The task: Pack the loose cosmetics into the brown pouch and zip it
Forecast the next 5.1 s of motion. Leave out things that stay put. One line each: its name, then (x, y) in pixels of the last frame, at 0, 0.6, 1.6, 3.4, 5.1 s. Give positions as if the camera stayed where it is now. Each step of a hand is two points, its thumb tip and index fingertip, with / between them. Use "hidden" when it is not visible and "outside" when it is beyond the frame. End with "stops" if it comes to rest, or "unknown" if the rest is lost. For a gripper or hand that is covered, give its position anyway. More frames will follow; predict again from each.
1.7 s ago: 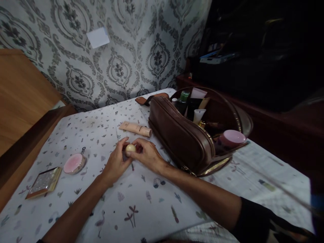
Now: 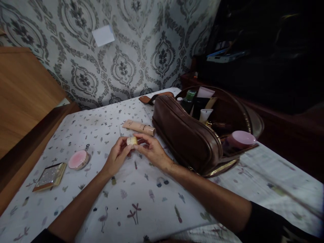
small cream jar with yellow lid: (132, 141) (131, 142) (133, 143) (145, 142) hidden
right hand: (132, 146)/(131, 136) (134, 144)/(134, 138) (136, 137)/(134, 141) (146, 140)/(141, 133) (226, 148)/(221, 151)

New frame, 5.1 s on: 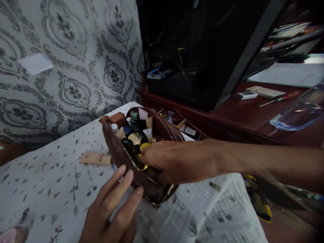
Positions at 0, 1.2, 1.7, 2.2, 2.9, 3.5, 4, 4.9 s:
round clear jar with pink lid: (13, 236) (13, 236) (13, 236) (23, 229) (37, 218) (51, 214) (53, 224) (75, 216)
left hand: (121, 201)/(142, 193) (127, 205)/(142, 189) (48, 200)/(35, 185) (32, 215)/(21, 209) (34, 218)/(22, 211) (49, 216)/(44, 207) (27, 222)/(50, 207) (8, 242)/(54, 187)

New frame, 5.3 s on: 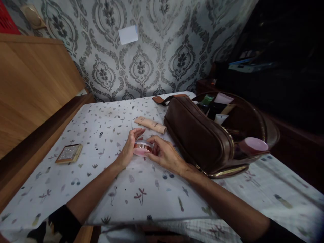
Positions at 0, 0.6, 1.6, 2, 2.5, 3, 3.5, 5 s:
round clear jar with pink lid: (143, 149) (149, 149) (151, 147) (151, 144) (155, 151) (152, 144) (148, 146) (140, 144)
left hand: (131, 134)/(141, 130) (138, 139)/(147, 133) (132, 136)/(143, 132) (132, 133)/(142, 133) (163, 166)/(158, 137) (154, 151)/(154, 134) (137, 134)/(148, 134) (131, 131)/(148, 136)
right hand: (143, 152)/(145, 144) (144, 151)/(145, 143) (151, 143)/(154, 133) (149, 145)/(149, 136) (162, 130)/(140, 142) (156, 136)/(142, 139) (142, 157)/(141, 137) (142, 152)/(145, 134)

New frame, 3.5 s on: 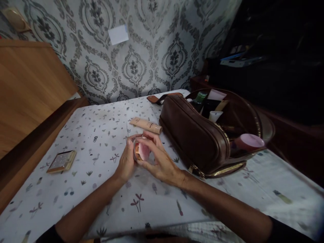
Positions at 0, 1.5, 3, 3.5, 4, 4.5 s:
left hand: (129, 137)/(143, 136) (124, 135)/(142, 138) (136, 144)/(140, 136) (150, 162)/(147, 138) (150, 158)/(141, 134) (147, 156)/(139, 136)
right hand: (136, 161)/(134, 140) (136, 156)/(139, 136) (138, 153)/(141, 139) (147, 136)/(138, 149) (145, 139)/(140, 148) (144, 139)/(138, 147)

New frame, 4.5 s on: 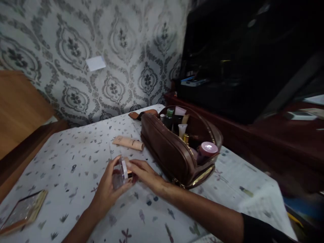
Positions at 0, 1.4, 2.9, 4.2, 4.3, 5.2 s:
round clear jar with pink lid: (123, 173) (207, 112) (190, 140) (185, 147) stops
left hand: (129, 178)/(120, 157) (173, 149)/(174, 118) (188, 163)/(192, 150) (183, 167)/(190, 149) (184, 167)/(190, 149) (178, 174)/(188, 146)
right hand: (123, 162)/(120, 170) (230, 104)/(188, 89) (192, 149)/(180, 133) (192, 146)/(190, 149) (191, 145)/(192, 150) (190, 135)/(183, 140)

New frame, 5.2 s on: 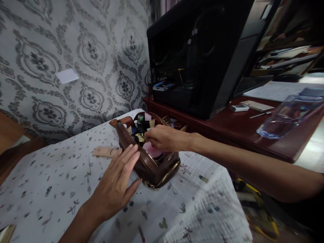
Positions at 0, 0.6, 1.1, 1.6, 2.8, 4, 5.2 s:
square gold compact: (6, 234) (6, 234) (34, 220) (58, 208) (97, 176) (101, 172) (101, 174)
left hand: (140, 176)/(142, 151) (76, 188)/(73, 173) unknown
right hand: (152, 138)/(149, 143) (107, 198)/(105, 202) (85, 201)/(83, 208) (90, 205)/(83, 207) (94, 183)/(97, 178) (96, 160)/(87, 169) (101, 162)/(92, 169)

